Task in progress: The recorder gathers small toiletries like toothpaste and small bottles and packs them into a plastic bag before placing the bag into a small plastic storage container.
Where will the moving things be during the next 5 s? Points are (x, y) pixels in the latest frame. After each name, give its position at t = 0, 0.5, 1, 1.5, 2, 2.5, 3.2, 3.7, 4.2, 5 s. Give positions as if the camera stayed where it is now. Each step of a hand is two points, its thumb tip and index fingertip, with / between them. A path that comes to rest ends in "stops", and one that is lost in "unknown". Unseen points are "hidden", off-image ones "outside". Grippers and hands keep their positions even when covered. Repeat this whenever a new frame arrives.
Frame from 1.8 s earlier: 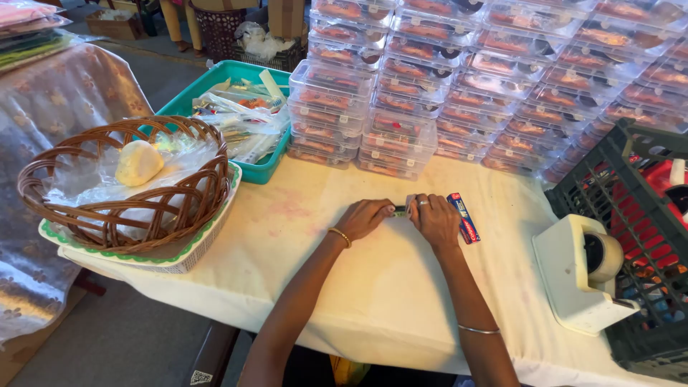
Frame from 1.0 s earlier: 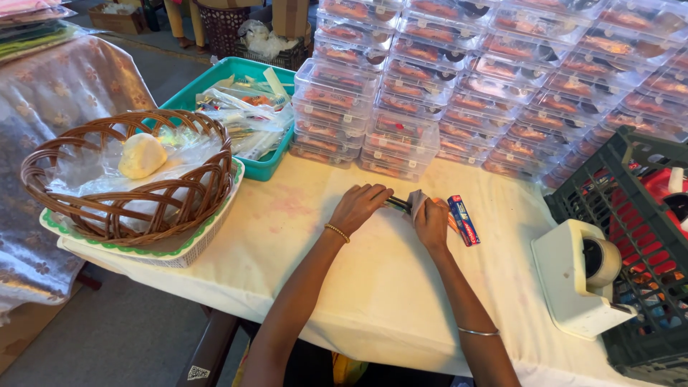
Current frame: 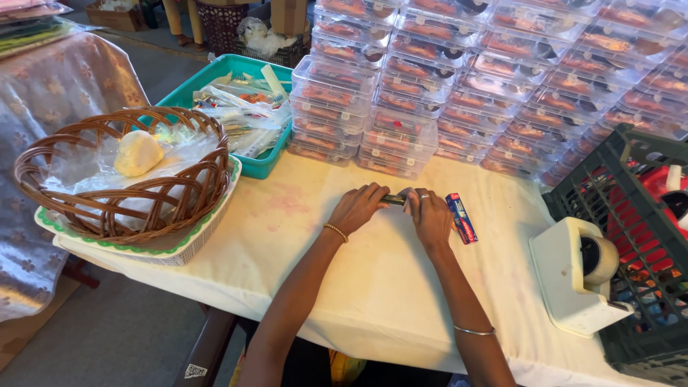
small dark green bottle: (394, 199) (384, 193) (385, 193) (385, 193) (399, 188) (392, 188) (394, 207) (388, 203) (395, 210) (405, 209)
small pinkish-brown cloth: (410, 199) (393, 203) (394, 206) (393, 213) (397, 204) (412, 203) (398, 202) (396, 201) (401, 207) (420, 197)
left hand: (388, 206)/(385, 191) (381, 196)/(380, 181) (377, 193)/(375, 180) (376, 195)/(382, 181) (400, 201)/(388, 168) (391, 202)/(394, 202) (390, 206)/(388, 213) (391, 212)/(391, 196) (387, 207)/(385, 189) (402, 218)/(390, 205)
right hand: (411, 194)/(416, 193) (391, 205)/(394, 189) (399, 203)/(399, 192) (399, 201)/(401, 194) (396, 200)/(401, 195) (421, 189)/(419, 200) (402, 200)/(400, 195) (396, 203)/(396, 190) (401, 196)/(394, 213) (421, 191)/(416, 186)

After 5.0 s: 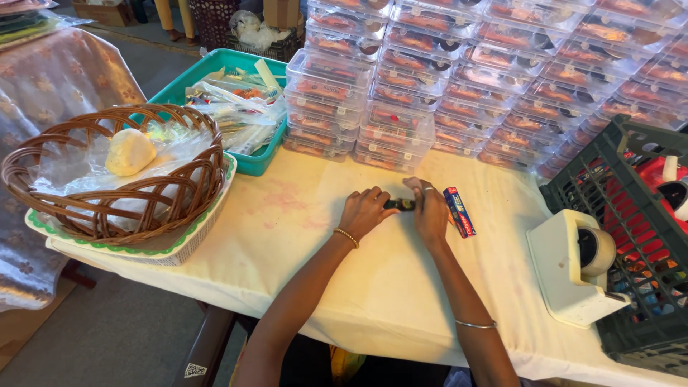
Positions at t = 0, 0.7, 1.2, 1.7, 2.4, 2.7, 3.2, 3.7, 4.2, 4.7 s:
small dark green bottle: (400, 204) (376, 194) (384, 194) (384, 193) (381, 193) (369, 186) (325, 179) (324, 187) stops
red and blue toothpaste box: (459, 212) (459, 212) (459, 212) (459, 212) (459, 212) (459, 212) (444, 193) (414, 194) (382, 196) (373, 195)
small pinkish-brown cloth: (415, 191) (382, 196) (403, 191) (397, 193) (396, 196) (382, 198) (451, 178) (389, 184) (409, 186) (384, 204)
left hand: (397, 213)/(385, 201) (373, 200)/(370, 188) (373, 196)/(368, 184) (374, 191)/(365, 185) (368, 191)/(372, 181) (363, 179)/(370, 170) (306, 167)/(304, 159) (376, 189)/(375, 167) (376, 193)/(371, 178) (375, 193)/(374, 193)
right hand: (416, 186)/(411, 181) (389, 205)/(388, 185) (404, 201)/(410, 189) (398, 197)/(398, 189) (399, 201)/(401, 187) (381, 201)/(384, 180) (449, 186)/(459, 170) (399, 193)/(404, 175) (418, 187)/(431, 168) (387, 202)/(392, 200)

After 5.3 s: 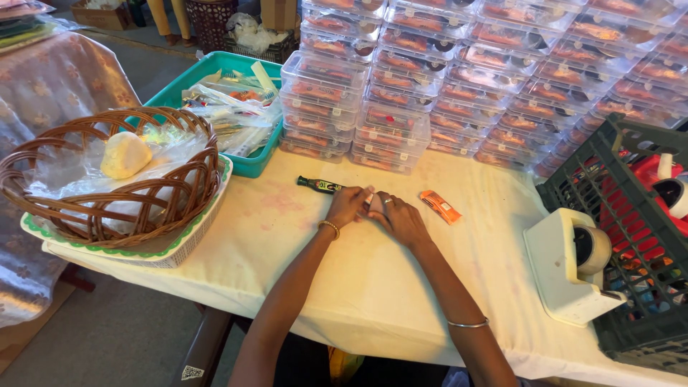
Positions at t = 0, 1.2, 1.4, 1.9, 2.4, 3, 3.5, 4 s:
red and blue toothpaste box: (369, 201) (389, 205) (381, 191) (390, 201) (384, 193) (388, 196) (393, 191) (363, 181)
small pinkish-brown cloth: (376, 204) (393, 209) (399, 202) (398, 207) (401, 205) (411, 210) (426, 200) (411, 189)
left hand: (372, 188)/(369, 202) (389, 207)/(388, 207) (370, 183)/(373, 182) (389, 212)/(395, 193) (375, 187)/(369, 204) (381, 190)/(380, 189) (388, 194)/(378, 186) (366, 180)/(371, 179)
right hand: (368, 215)/(380, 191) (395, 220)/(393, 196) (396, 213)/(397, 191) (395, 216)/(399, 192) (389, 207)/(407, 181) (390, 207)/(406, 195) (418, 183)/(421, 190) (407, 203)/(402, 179)

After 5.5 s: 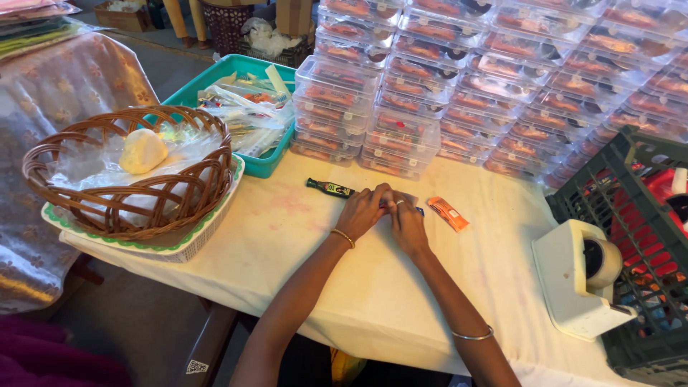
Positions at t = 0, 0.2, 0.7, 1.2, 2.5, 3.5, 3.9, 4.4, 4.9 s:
red and blue toothpaste box: (396, 204) (389, 202) (374, 198) (379, 185) (329, 169) stops
orange sachet: (447, 213) (447, 213) (447, 213) (447, 213) (394, 199) (389, 219) (391, 189) (375, 187) (372, 199)
small pinkish-brown cloth: (403, 200) (379, 200) (389, 205) (401, 195) (406, 197) (395, 200) (379, 203) (369, 205) (377, 203)
left hand: (386, 211)/(385, 187) (374, 208)/(376, 180) (373, 203)/(376, 190) (371, 183)/(369, 163) (396, 206)/(396, 197) (383, 189)/(398, 199) (369, 184)/(387, 188) (356, 179)/(382, 185) (364, 182)/(389, 191)
right hand: (393, 202)/(392, 195) (385, 205)/(382, 187) (400, 209)/(400, 204) (397, 201)/(400, 184) (405, 200)/(410, 191) (392, 203)/(393, 182) (378, 215)/(377, 189) (375, 215)/(375, 195) (389, 202)/(386, 187)

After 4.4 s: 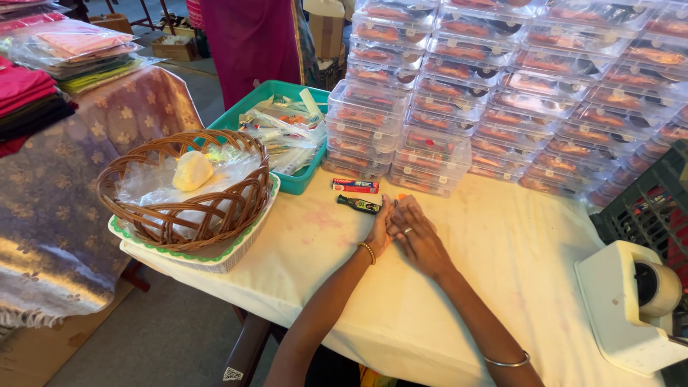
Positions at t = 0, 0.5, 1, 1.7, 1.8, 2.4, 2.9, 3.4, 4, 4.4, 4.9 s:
orange sachet: (400, 203) (396, 215) (392, 228) (407, 199) (413, 200) hidden hidden hidden (415, 239) (417, 199) (426, 225)
small pinkish-brown cloth: (393, 220) (402, 218) (407, 216) (393, 220) (399, 222) (405, 217) (402, 218) (405, 217) (415, 212) (397, 217) (451, 207)
left hand: (381, 194)/(407, 201) (389, 198)/(415, 206) (393, 200)/(421, 214) (378, 196)/(398, 194) (388, 205)/(405, 214) (385, 207)/(398, 222) (386, 197)/(412, 201) (387, 199)/(409, 200) (393, 203)/(417, 213) (379, 192)/(412, 195) (426, 225)/(429, 213)
right hand: (400, 231)/(400, 211) (414, 218)/(412, 202) (420, 218)/(422, 196) (403, 229)/(403, 207) (405, 224)/(403, 201) (411, 223)/(409, 200) (406, 224)/(407, 201) (406, 223)/(407, 201) (421, 213)/(420, 198) (398, 225)/(400, 200) (464, 204)/(448, 201)

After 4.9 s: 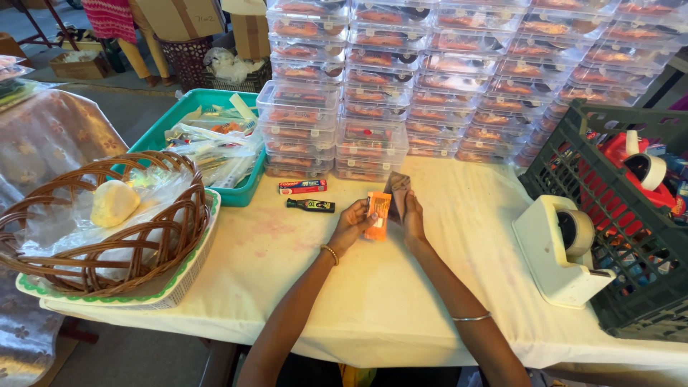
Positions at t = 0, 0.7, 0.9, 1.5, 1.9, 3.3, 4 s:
orange sachet: (377, 216) (379, 225) (380, 228) (366, 193) hidden (359, 224) hidden
small pinkish-brown cloth: (399, 193) (357, 202) (381, 197) (349, 207) (362, 204) (359, 204) (348, 205)
left hand: (377, 215)/(379, 204) (351, 197)/(358, 183) (365, 207)/(384, 199) (328, 195)/(349, 195) (340, 198)/(379, 197) (337, 196)/(370, 195) (319, 197)/(347, 190)
right hand: (410, 190)/(395, 189) (362, 219)/(362, 196) (391, 197)/(393, 180) (350, 222)/(349, 195) (371, 205)/(367, 194) (370, 207)/(369, 190) (346, 228)/(342, 207)

